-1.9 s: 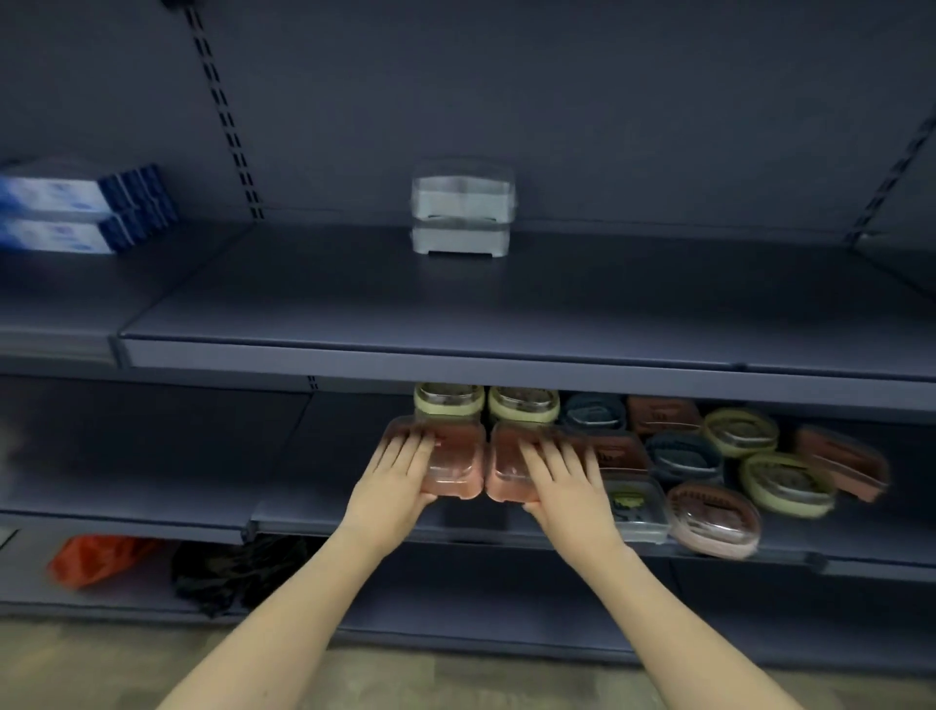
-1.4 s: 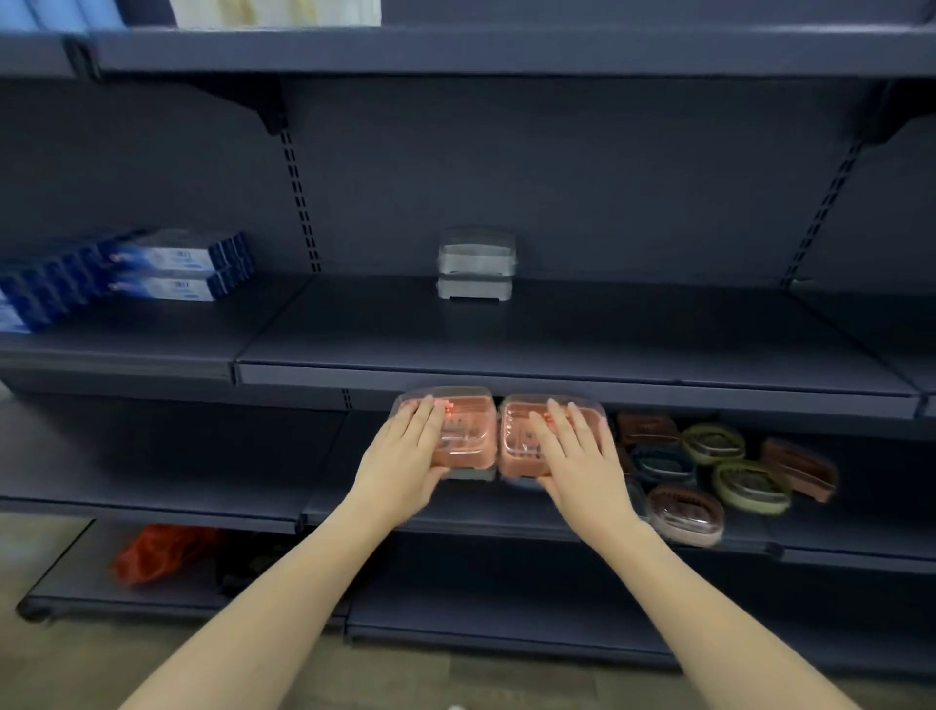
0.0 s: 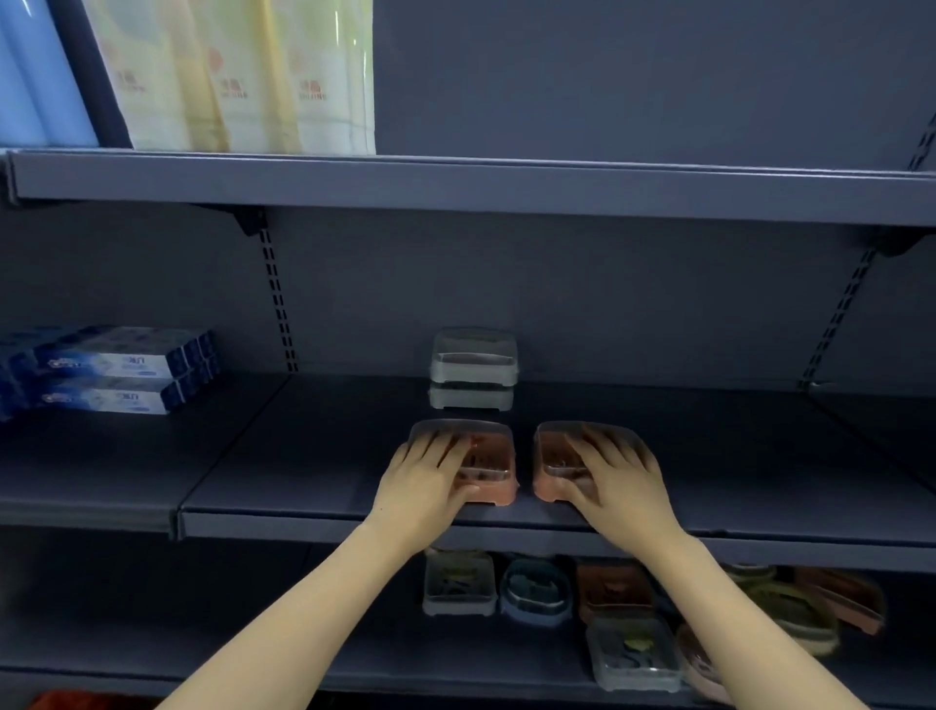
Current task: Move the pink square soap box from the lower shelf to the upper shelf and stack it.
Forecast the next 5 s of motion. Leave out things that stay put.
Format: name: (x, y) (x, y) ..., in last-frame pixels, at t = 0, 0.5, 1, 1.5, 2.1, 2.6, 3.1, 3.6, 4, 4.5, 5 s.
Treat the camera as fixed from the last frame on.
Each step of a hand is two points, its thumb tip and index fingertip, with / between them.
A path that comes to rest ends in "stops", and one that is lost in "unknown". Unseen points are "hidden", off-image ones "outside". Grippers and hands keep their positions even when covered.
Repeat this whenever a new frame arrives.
pink square soap box: (464, 461) (438, 454) (414, 453) (343, 436) (365, 400) (395, 385) (391, 376) (385, 390) stops
pink square soap box: (588, 463) (543, 452) (514, 449) (430, 436) (441, 432) (451, 433) (412, 432) (379, 424) (376, 366) (391, 358) (391, 356)
left hand: (467, 498)/(459, 456) (446, 466)/(437, 417) (412, 489)/(401, 434) (319, 454)/(321, 428) (346, 399)/(352, 360) (379, 385)/(388, 352) (366, 379)/(373, 345) (328, 433)/(331, 376) (299, 412)/(287, 385) stops
right hand: (559, 481)/(568, 451) (513, 473)/(526, 448) (479, 466)/(494, 438) (385, 450)/(408, 419) (404, 440)/(423, 409) (415, 441)/(431, 406) (367, 446)/(388, 416) (349, 442)/(347, 389) (347, 379)/(351, 329) (361, 372)/(366, 326) (362, 371)/(369, 320)

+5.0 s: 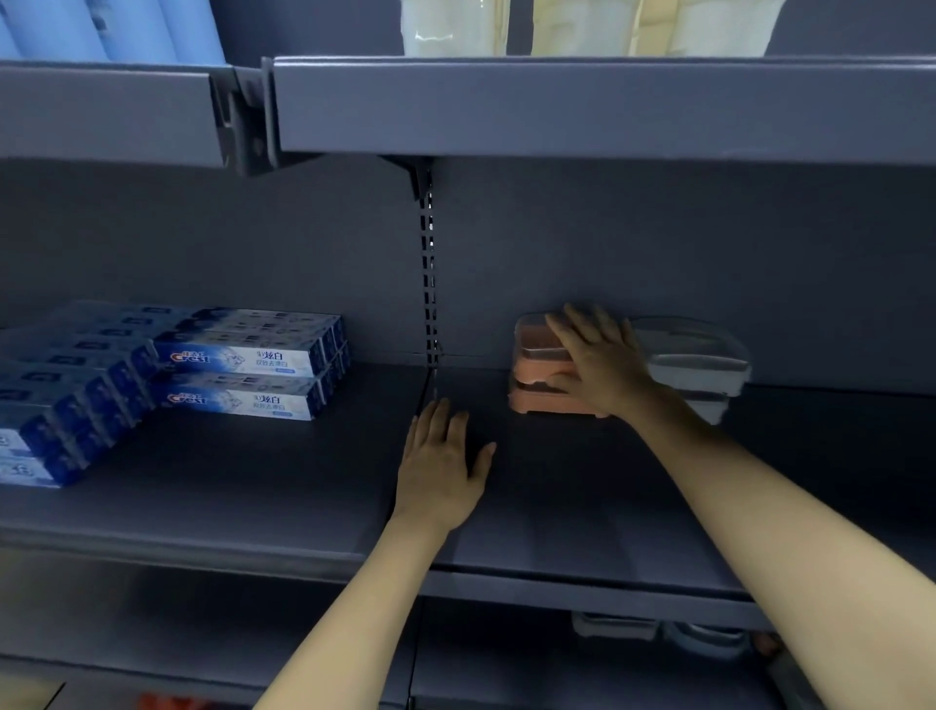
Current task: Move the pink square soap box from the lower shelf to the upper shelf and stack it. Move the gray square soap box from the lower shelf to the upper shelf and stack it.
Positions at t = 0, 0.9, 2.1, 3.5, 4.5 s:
gray square soap box: (614, 625) (614, 625) (614, 625) (621, 688) outside
blue round soap box: (708, 638) (708, 638) (708, 638) (720, 690) outside
left hand: (490, 434)/(463, 397) (627, 567)/(603, 520) (655, 687)/(621, 624) outside/(610, 687) outside/(849, 640)
right hand: (546, 373)/(551, 307) (710, 581)/(707, 534) (712, 697)/(709, 620) outside/(688, 645) outside

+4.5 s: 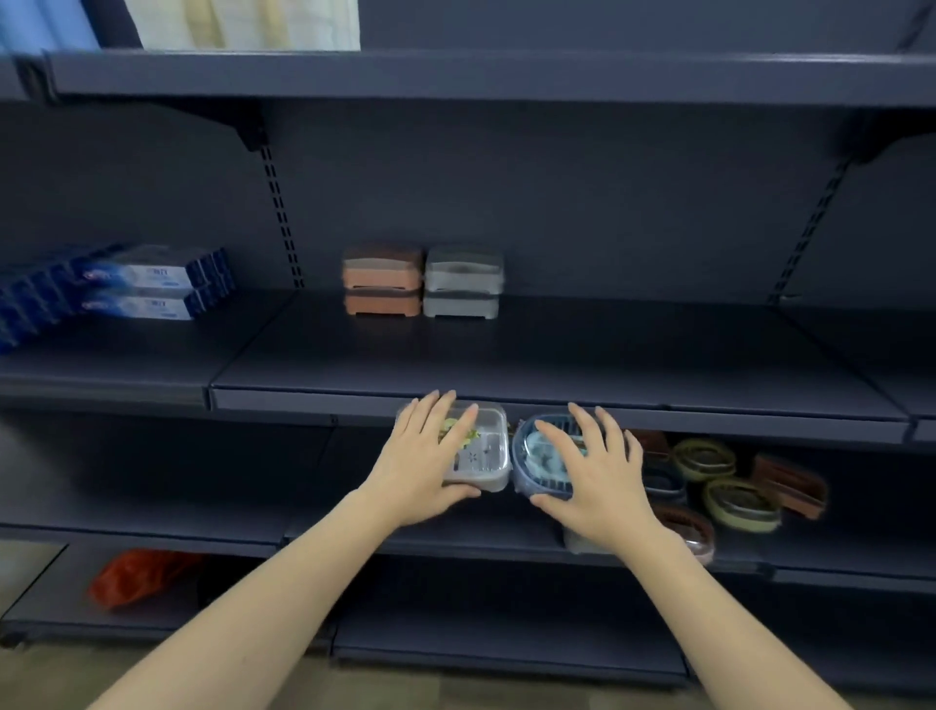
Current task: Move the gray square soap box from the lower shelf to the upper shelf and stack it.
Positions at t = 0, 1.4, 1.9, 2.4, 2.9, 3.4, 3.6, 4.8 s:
gray square soap box: (465, 445) (463, 337) (462, 329) (464, 333) (467, 335) (479, 257) (472, 254) (472, 244)
blue round soap box: (556, 455) (542, 337) (539, 317) (536, 301) stops
left hand: (480, 489)/(470, 403) (487, 354)/(476, 303) (481, 336)/(476, 295) (486, 340)/(477, 293) (486, 347)/(482, 293) (499, 266)/(490, 210) (493, 262)/(485, 212) (488, 272)/(478, 216)
right hand: (531, 504)/(540, 427) (516, 361)/(528, 307) (528, 323)/(536, 291) (524, 309)/(531, 279) (524, 308)/(534, 275) (521, 292)/(534, 258) (521, 291)/(532, 258) (516, 310)/(532, 278)

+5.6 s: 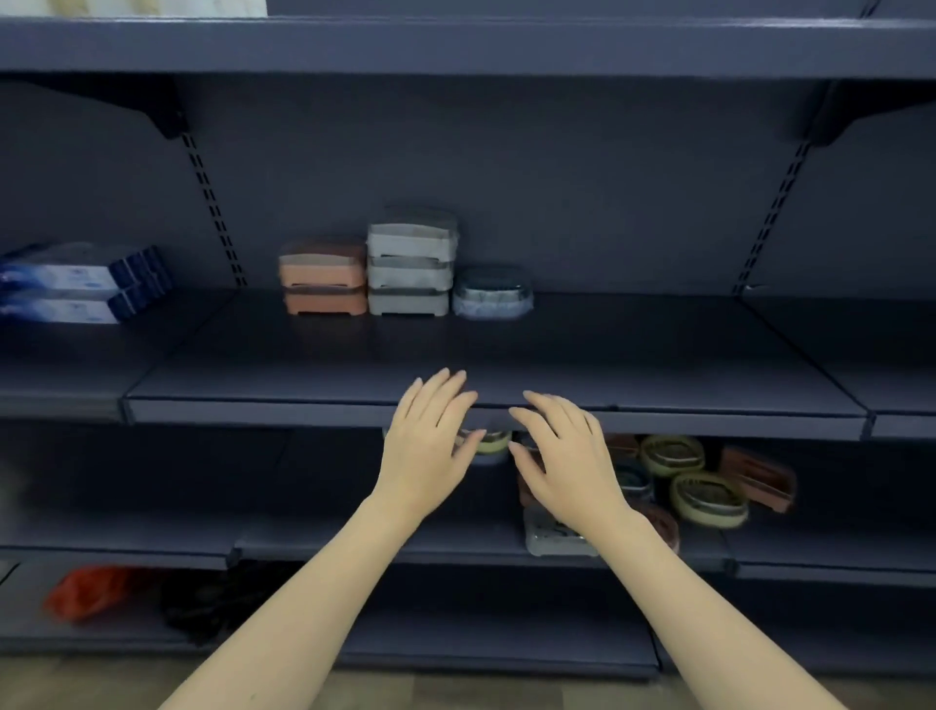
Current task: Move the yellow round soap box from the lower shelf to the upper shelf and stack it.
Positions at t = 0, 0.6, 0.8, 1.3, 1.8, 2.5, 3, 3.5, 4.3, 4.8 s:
yellow round soap box: hidden (417, 430) (417, 430) (417, 430) (419, 431) (413, 447) (391, 516) (370, 516) (461, 364) (465, 351)
yellow round soap box: (488, 439) (488, 439) (488, 439) (488, 439) (474, 432) (472, 443) (480, 501) (489, 500) (577, 373) (587, 358)
left hand: (479, 427)/(468, 394) (447, 523)/(440, 482) (442, 524)/(429, 482) (434, 466)/(415, 423) (434, 449)/(418, 401) (423, 470)/(408, 425) (405, 578)/(386, 507) (393, 587)/(366, 494) (486, 404)/(473, 324) (483, 376)/(473, 348)
right hand: (518, 443)/(516, 414) (501, 523)/(497, 490) (490, 524)/(488, 490) (464, 474)/(462, 442) (461, 456)/(464, 409) (462, 461)/(463, 418) (472, 576)/(472, 504) (477, 563)/(479, 480) (556, 407)/(562, 337) (567, 357)/(575, 331)

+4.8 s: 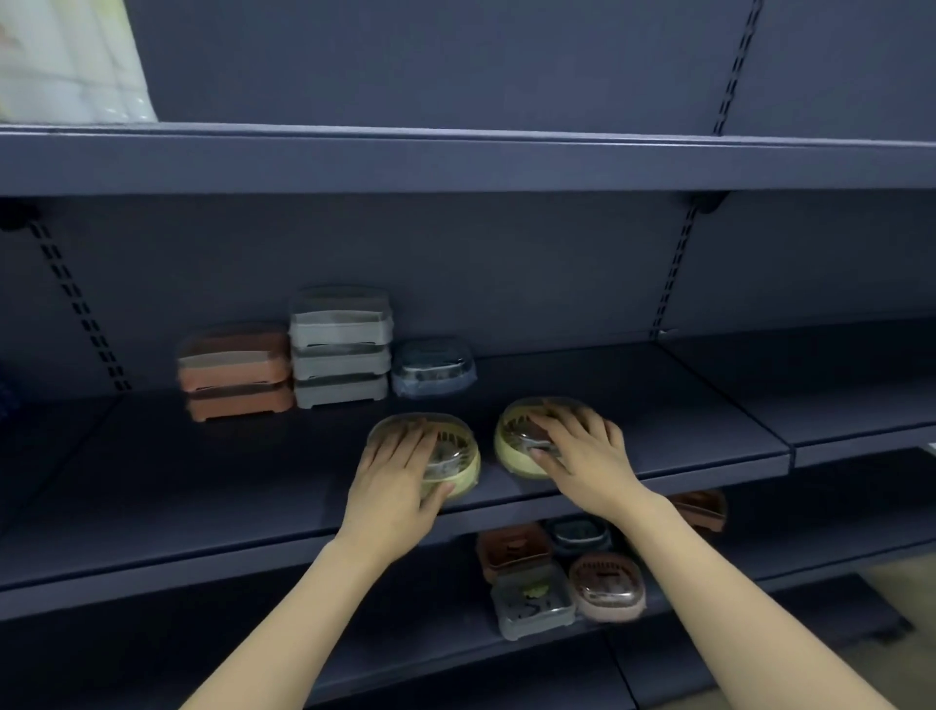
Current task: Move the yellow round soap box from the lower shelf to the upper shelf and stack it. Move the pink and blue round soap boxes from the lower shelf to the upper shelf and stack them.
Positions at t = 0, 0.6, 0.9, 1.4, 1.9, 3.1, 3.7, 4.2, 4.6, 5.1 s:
yellow round soap box: (424, 455) (442, 445) (461, 428) (467, 422) (500, 378) (523, 334) stops
yellow round soap box: (547, 436) (528, 384) (520, 371) (517, 358) (520, 366) stops
left hand: (448, 480)/(428, 444) (468, 468)/(448, 438) (491, 444)/(471, 402) (498, 439)/(477, 381) (530, 391)/(508, 337) (555, 351)/(529, 300) (493, 465)/(469, 412) (387, 639)/(381, 602) (333, 658)/(334, 620) (344, 571)/(329, 532)
right hand: (533, 446)/(530, 410) (515, 390)/(523, 364) (512, 374)/(514, 348) (507, 363)/(508, 337) (560, 347)/(560, 317) (584, 381)/(578, 351) (529, 458)/(523, 422) (462, 600)/(453, 575) (431, 627)/(424, 604) (402, 564)/(396, 534)

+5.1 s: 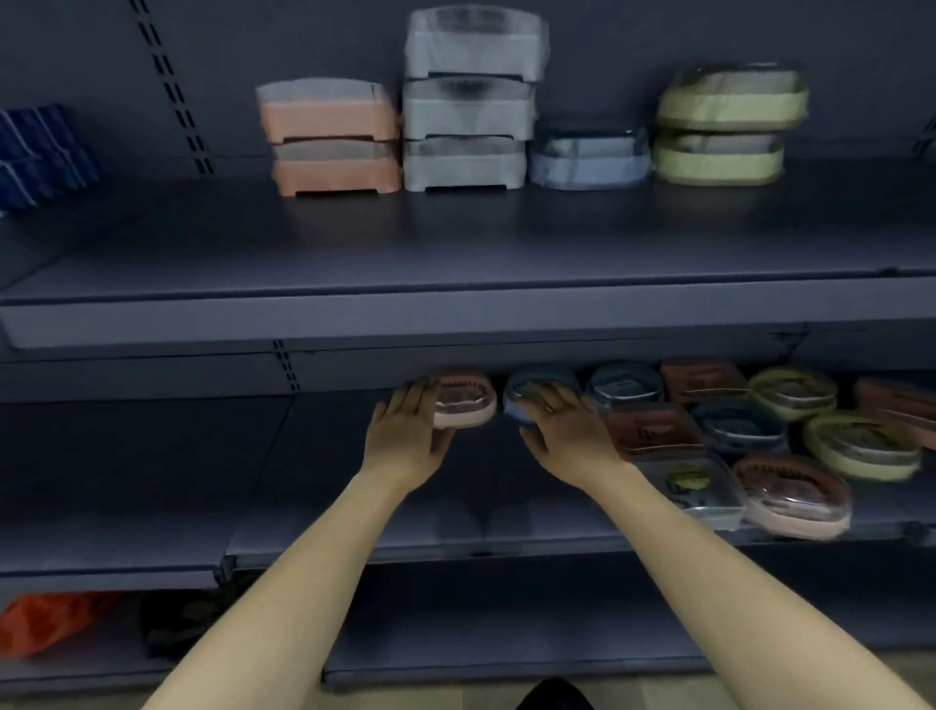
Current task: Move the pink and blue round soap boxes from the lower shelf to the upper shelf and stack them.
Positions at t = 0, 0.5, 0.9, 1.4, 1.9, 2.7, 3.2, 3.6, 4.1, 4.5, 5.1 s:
pink round soap box: (455, 400) (455, 400) (463, 398) (457, 412) (440, 462) (531, 489) (564, 92) (511, 141) (496, 105) (513, 99) (519, 106)
blue round soap box: (541, 394) (541, 394) (537, 396) (534, 406) (548, 449) (728, 450) (913, 224) (770, 185) (656, 177) (639, 172) (648, 123)
left hand: (451, 416)/(434, 370) (482, 417)/(452, 359) (482, 421)/(451, 362) (474, 431)/(444, 381) (465, 495)/(431, 426) (576, 545)/(471, 353) (597, 268)/(470, 90) (551, 253)/(465, 128) (556, 188)/(469, 139) (556, 156)/(478, 133) (577, 135)/(476, 149)
right hand: (522, 420)/(515, 387) (523, 426)/(528, 369) (523, 422)/(527, 364) (518, 434)/(517, 381) (529, 512)/(525, 429) (731, 652)/(707, 451) (840, 316)/(857, 112) (719, 248)/(732, 102) (620, 215)/(622, 133) (603, 211)/(603, 133) (619, 158)/(633, 80)

